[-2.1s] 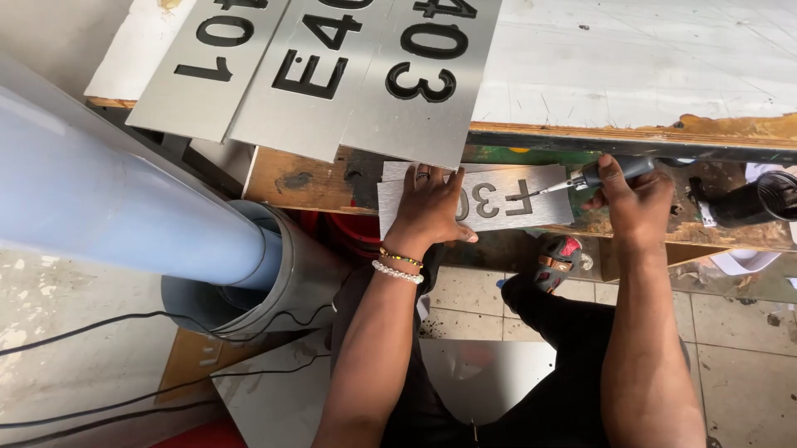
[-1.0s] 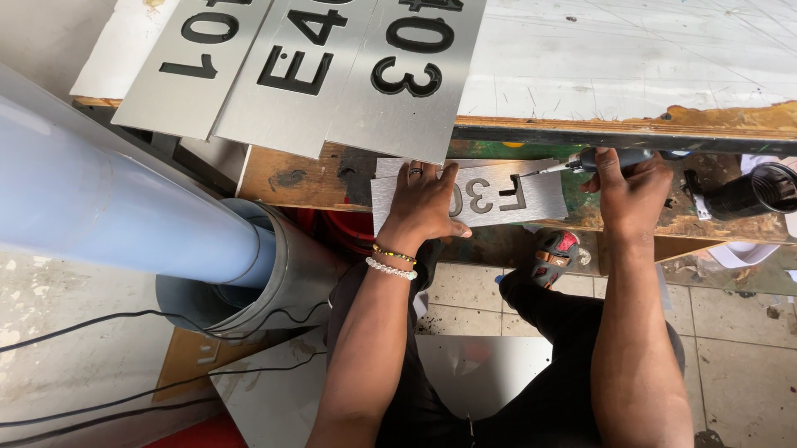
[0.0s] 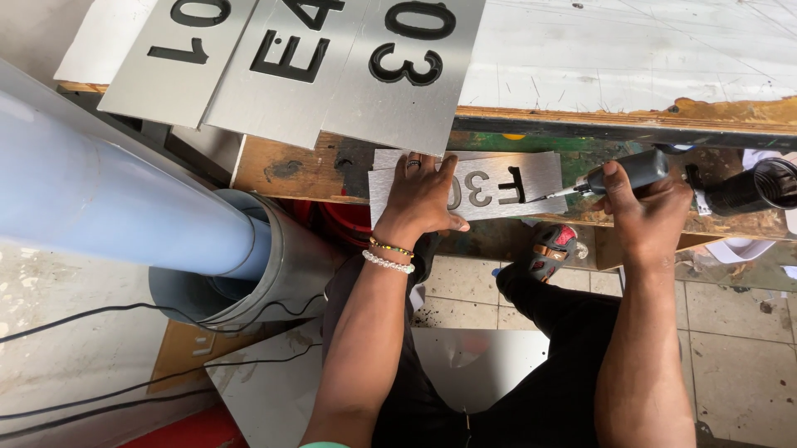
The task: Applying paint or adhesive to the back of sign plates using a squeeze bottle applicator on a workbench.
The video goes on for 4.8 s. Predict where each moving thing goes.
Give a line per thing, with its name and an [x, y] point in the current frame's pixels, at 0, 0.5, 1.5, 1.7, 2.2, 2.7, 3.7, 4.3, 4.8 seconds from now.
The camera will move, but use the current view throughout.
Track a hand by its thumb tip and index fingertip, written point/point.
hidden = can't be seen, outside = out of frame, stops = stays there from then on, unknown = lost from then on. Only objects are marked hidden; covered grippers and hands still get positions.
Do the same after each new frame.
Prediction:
dark squeeze bottle: [629, 172] [615, 169] [608, 161] [585, 160] [563, 155] [559, 149] [566, 148] [566, 156] [568, 167]
white needle nozzle cap: [569, 190] [557, 189] [550, 180] [532, 180] [512, 178] [510, 166] [518, 159] [517, 173] [517, 189]
left hand: [468, 232]/[452, 156] [464, 232]/[451, 156] [448, 230]/[430, 157] [448, 230]/[429, 157] stops
right hand: [608, 162]/[613, 183] [592, 159]/[591, 176] [590, 150]/[587, 168] [566, 149]/[565, 167] [543, 146]/[546, 171] [537, 137]/[537, 170] [545, 133]/[541, 150] [542, 146]/[542, 163] [543, 165]/[554, 169]

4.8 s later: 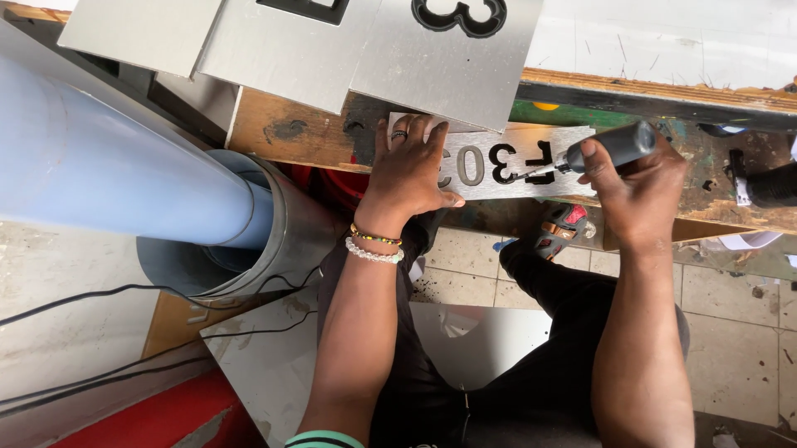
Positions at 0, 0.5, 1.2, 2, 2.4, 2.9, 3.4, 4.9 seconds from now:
dark squeeze bottle: [613, 147] [616, 146] [589, 132] [568, 124] [562, 143] [582, 141] [581, 126] [554, 148]
white needle nozzle cap: [550, 168] [556, 168] [528, 154] [509, 143] [507, 166] [525, 162] [525, 140] [502, 162]
left hand: [462, 207]/[444, 127] [460, 204]/[441, 122] [455, 202]/[435, 123] [447, 200]/[423, 122] stops
right hand: [585, 143]/[595, 148] [587, 142]/[594, 152] [562, 123]/[563, 149] [538, 117]/[544, 146] [535, 144]/[541, 152] [556, 138]/[563, 150] [552, 118]/[560, 134] [524, 142]/[545, 154]

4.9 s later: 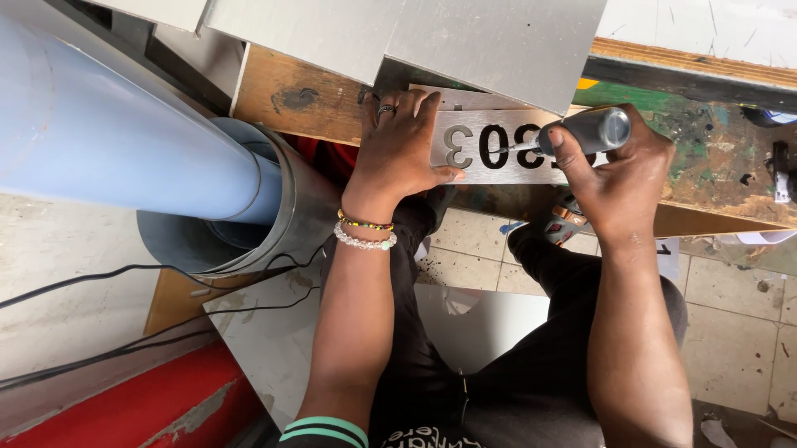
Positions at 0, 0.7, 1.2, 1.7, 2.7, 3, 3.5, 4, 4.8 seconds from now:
dark squeeze bottle: [587, 133] [554, 139] [544, 126] [525, 114] [542, 115] [532, 113] [533, 123] [534, 130] [542, 140]
white needle nozzle cap: [527, 146] [497, 159] [489, 142] [479, 125] [498, 123] [486, 122] [484, 137] [485, 144] [492, 157]
left hand: [460, 176]/[436, 95] [442, 118]/[414, 77] [444, 115]/[413, 75] [443, 116]/[413, 78] [446, 115]/[414, 79] [445, 115]/[413, 78] [447, 116]/[413, 80] [450, 117]/[418, 79] [452, 119]/[421, 83]
right hand: [553, 125]/[575, 139] [523, 136]/[538, 149] [516, 120]/[557, 158] [499, 107]/[553, 164] [520, 101]/[548, 82] [507, 99]/[548, 143] [505, 115]/[518, 131] [503, 124]/[515, 133] [510, 136]/[536, 143]

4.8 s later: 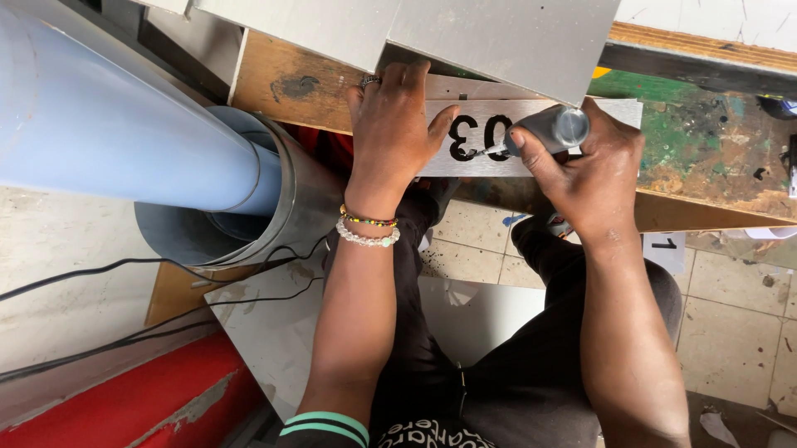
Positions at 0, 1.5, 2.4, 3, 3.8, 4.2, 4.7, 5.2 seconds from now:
dark squeeze bottle: [549, 132] [557, 189] [603, 200] [579, 201] [574, 215] [553, 243] [547, 225] [540, 208]
white needle nozzle cap: [497, 149] [589, 146] [668, 174] [639, 179] [627, 193] [607, 222] [606, 208] [605, 194]
left hand: [456, 109]/[424, 71] [566, 200]/[562, 171] [566, 183]/[569, 154] [595, 217]/[608, 160] [607, 200]/[579, 218] [578, 265]/[565, 258] [386, 286]/[366, 299] [561, 222]/[558, 189]
right hand: [517, 127]/[543, 135] [609, 152]/[598, 146] [628, 189]/[652, 208] [604, 195]/[624, 195] [583, 198]/[608, 225] [557, 220]/[580, 242] [236, 338]/[262, 327] [553, 201]/[604, 223]

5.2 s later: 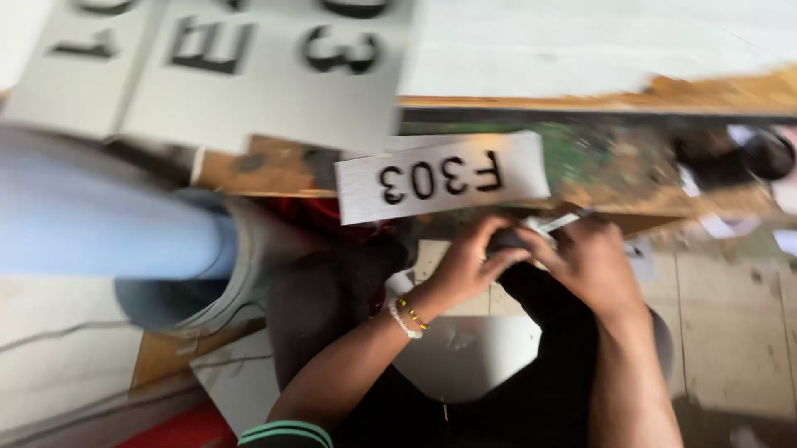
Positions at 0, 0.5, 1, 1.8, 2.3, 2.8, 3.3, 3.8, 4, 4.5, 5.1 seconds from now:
dark squeeze bottle: [506, 243] [521, 247] [541, 257] [545, 266] [534, 243] [521, 231] [532, 240] [549, 265] [539, 263] [533, 255] [532, 255]
white needle nozzle cap: [553, 224] [563, 232] [581, 232] [631, 207] [610, 179] stops
white plastic jug with red label: outside outside outside outside outside outside outside outside outside [650, 336] [578, 314]
left hand: [524, 252]/[517, 225] [544, 260]/[526, 232] [543, 270]/[546, 265] [535, 253]/[555, 280] [539, 264]/[548, 223] [534, 249]/[534, 219] [545, 262]/[547, 233] [556, 286]/[565, 256] [548, 282]/[559, 253] [533, 276]/[538, 243] [532, 275]/[537, 240]
right hand: [514, 236]/[561, 249] [532, 248]/[537, 224] [562, 253]/[552, 234] [605, 222]/[591, 209] [596, 185]/[616, 177] [773, 162]/[770, 179] outside outside [764, 346]/outside [657, 348]/[732, 299] [677, 326]/[714, 277]

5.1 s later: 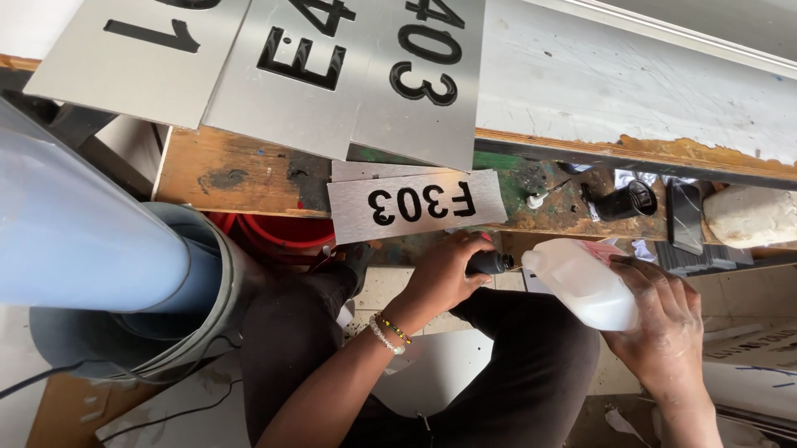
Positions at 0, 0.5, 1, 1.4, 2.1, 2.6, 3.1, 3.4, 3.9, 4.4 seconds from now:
dark squeeze bottle: [487, 263] [486, 261] [483, 259] [482, 258] [481, 258] [481, 258] [482, 259] [487, 257] [485, 254] [504, 275]
white plastic jug with red label: [583, 284] [579, 279] [586, 277] [588, 275] [587, 275] [585, 275] [583, 275] [576, 279] [705, 257] [698, 211]
left hand: [488, 281]/[491, 250] [484, 280]/[489, 248] [482, 277]/[486, 246] [481, 276]/[486, 245] [480, 276]/[485, 245] [480, 276]/[485, 246] [481, 278]/[486, 246] [494, 278]/[494, 243] [496, 274]/[500, 237] [506, 295]/[519, 268]
right hand: [600, 310]/[623, 267] [618, 296]/[609, 263] [632, 300]/[608, 261] [637, 301]/[611, 261] [640, 299]/[611, 261] [637, 300]/[606, 262] [627, 298]/[607, 261] [593, 311]/[626, 271] [669, 267]/[745, 275] [663, 207]/[727, 223]

